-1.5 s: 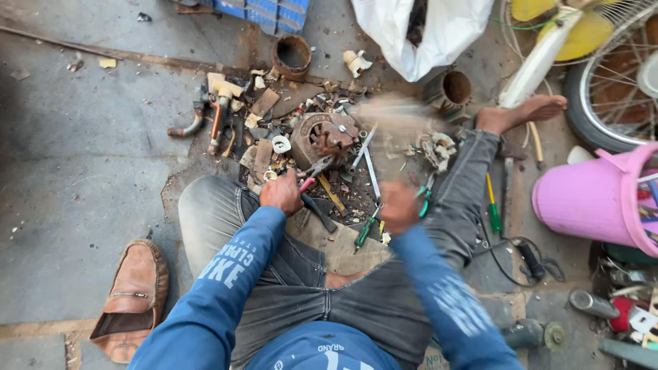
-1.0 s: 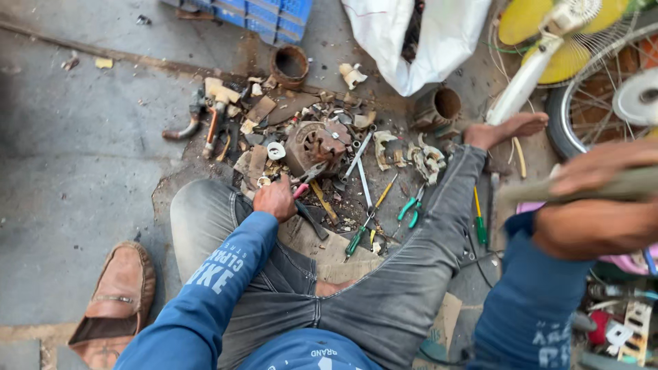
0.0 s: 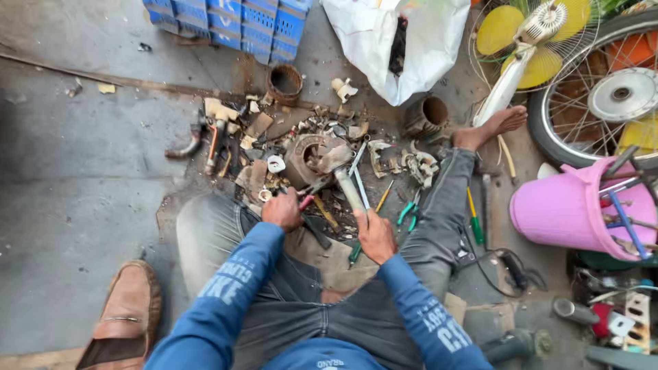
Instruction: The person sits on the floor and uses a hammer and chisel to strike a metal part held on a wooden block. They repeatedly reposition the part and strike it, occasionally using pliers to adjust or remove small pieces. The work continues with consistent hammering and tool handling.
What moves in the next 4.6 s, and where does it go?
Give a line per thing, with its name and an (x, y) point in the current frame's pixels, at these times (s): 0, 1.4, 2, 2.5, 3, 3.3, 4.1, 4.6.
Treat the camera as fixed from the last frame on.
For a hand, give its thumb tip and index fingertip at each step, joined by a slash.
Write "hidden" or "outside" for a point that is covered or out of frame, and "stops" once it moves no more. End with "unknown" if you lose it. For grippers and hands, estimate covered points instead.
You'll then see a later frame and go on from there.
hammer with grey-green handle: (350, 189) (359, 181) (362, 182) (608, 138) (483, 146) (581, 185) (395, 200) (397, 223)
pink-handled pliers: (309, 195) (305, 197) (309, 192) (308, 194) (318, 196) (315, 201) (304, 182) (285, 170)
left hand: (305, 209)/(290, 198) (304, 200)/(296, 197) (303, 209)/(291, 196) (302, 207)/(292, 195) (307, 202)/(301, 193) (304, 217)/(295, 201) (297, 195)/(284, 191) (293, 191)/(286, 179)
right hand: (353, 207)/(358, 214) (356, 198)/(359, 203) (363, 176)/(365, 187) (649, 160)/(597, 144) (469, 181)/(451, 184) (568, 198)/(529, 193) (401, 217)/(387, 230) (381, 227)/(374, 241)

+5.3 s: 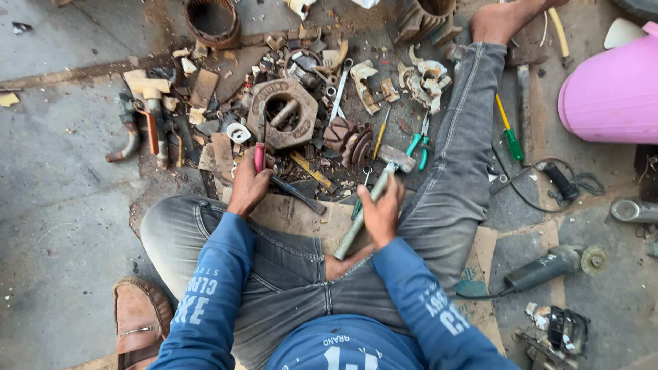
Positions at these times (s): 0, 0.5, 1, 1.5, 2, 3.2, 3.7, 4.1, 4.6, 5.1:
hammer with grey-green handle: (376, 192) (364, 205) stops
pink-handled pliers: (260, 147) (266, 148) (268, 148) (268, 146) (257, 145) (243, 138) stops
rusty notched metal rotor: (347, 141) (349, 140) (339, 140) (320, 129) (299, 133) (288, 144) (289, 141) (291, 112) (269, 125) (269, 126)
left hand: (269, 170)/(265, 153) (272, 172)/(271, 157) (272, 174)/(272, 155) (273, 173)/(276, 154) (265, 166)/(259, 142) (256, 159)/(246, 140) stops
right hand: (360, 186)/(390, 170) (337, 169)/(375, 126) (328, 166)/(358, 121) (319, 157)/(342, 105) (297, 160)/(325, 99) (297, 135)/(311, 112) (279, 146)/(311, 109) (285, 135)/(326, 75) (269, 148)/(288, 94) (266, 150)/(284, 96)

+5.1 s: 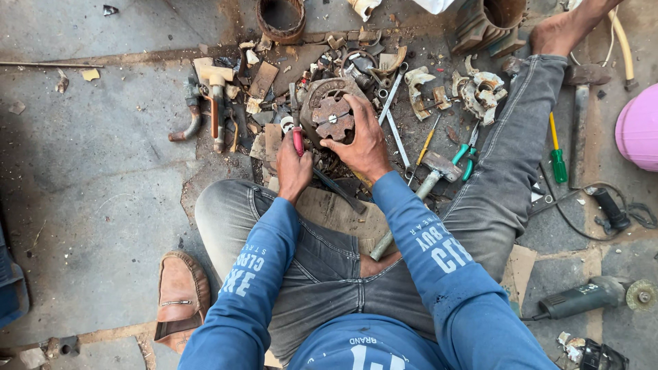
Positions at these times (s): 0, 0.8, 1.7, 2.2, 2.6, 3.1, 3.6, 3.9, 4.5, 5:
pink-handled pliers: (296, 131) (298, 132) (299, 132) (301, 133) (300, 133) (301, 133) (297, 129) (297, 131) (312, 151) (313, 159)
rusty notched metal rotor: (334, 120) (349, 124) (352, 107) (346, 100) (339, 93) stops
left hand: (305, 153)/(299, 129) (306, 154)/(301, 130) (307, 154)/(302, 132) (308, 156)/(304, 134) (308, 156)/(304, 134) (308, 156)/(303, 132) (310, 148)/(296, 123) (310, 149)/(309, 135) (314, 176)/(314, 151) (314, 188)/(315, 164)
right hand: (322, 144)/(348, 93) (339, 157)/(366, 98) (346, 135)/(351, 84) (344, 129)/(344, 72) (341, 120)/(340, 65) (345, 123)/(369, 73) (385, 177)/(406, 149) (381, 187)/(396, 163) (359, 144)/(372, 119) (333, 117)/(357, 70)

